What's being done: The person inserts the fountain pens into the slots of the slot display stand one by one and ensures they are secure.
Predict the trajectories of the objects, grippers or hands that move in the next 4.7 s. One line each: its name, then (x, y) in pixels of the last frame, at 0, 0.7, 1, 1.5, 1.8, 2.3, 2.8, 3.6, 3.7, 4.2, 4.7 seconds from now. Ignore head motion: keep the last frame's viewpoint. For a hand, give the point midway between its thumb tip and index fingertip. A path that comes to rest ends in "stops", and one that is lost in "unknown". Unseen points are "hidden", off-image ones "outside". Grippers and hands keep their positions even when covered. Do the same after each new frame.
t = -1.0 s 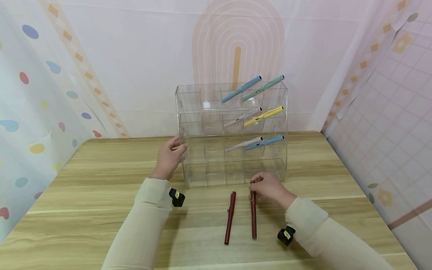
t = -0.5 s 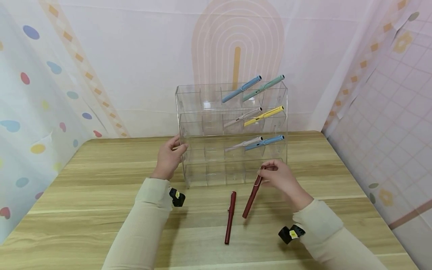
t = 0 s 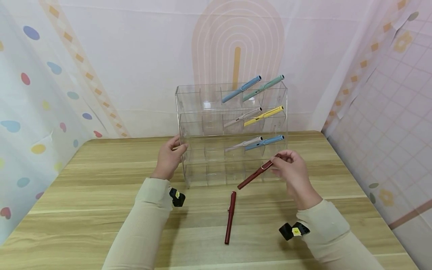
red fountain pen: (259, 172) (257, 160) (255, 160) (249, 162) (246, 164) (245, 167) stops
right hand: (263, 156) (264, 151) (260, 152) (254, 156) (250, 159) (246, 161) (246, 164) (248, 167) (248, 170) (237, 186) (226, 191)

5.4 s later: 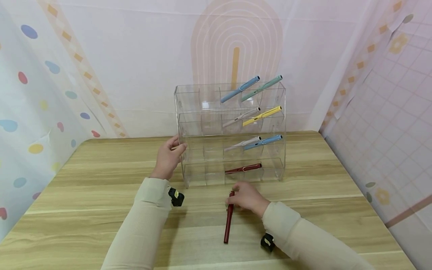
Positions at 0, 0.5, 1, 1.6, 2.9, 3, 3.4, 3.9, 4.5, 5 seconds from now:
red fountain pen: (229, 217) (229, 217) (234, 216) (239, 214) (275, 176) (278, 172) (280, 162) (273, 159) (266, 162) (264, 165)
right hand: (218, 194) (217, 197) (219, 196) (227, 190) (277, 159) (280, 157) (285, 150) (276, 151) (266, 156) (264, 160)

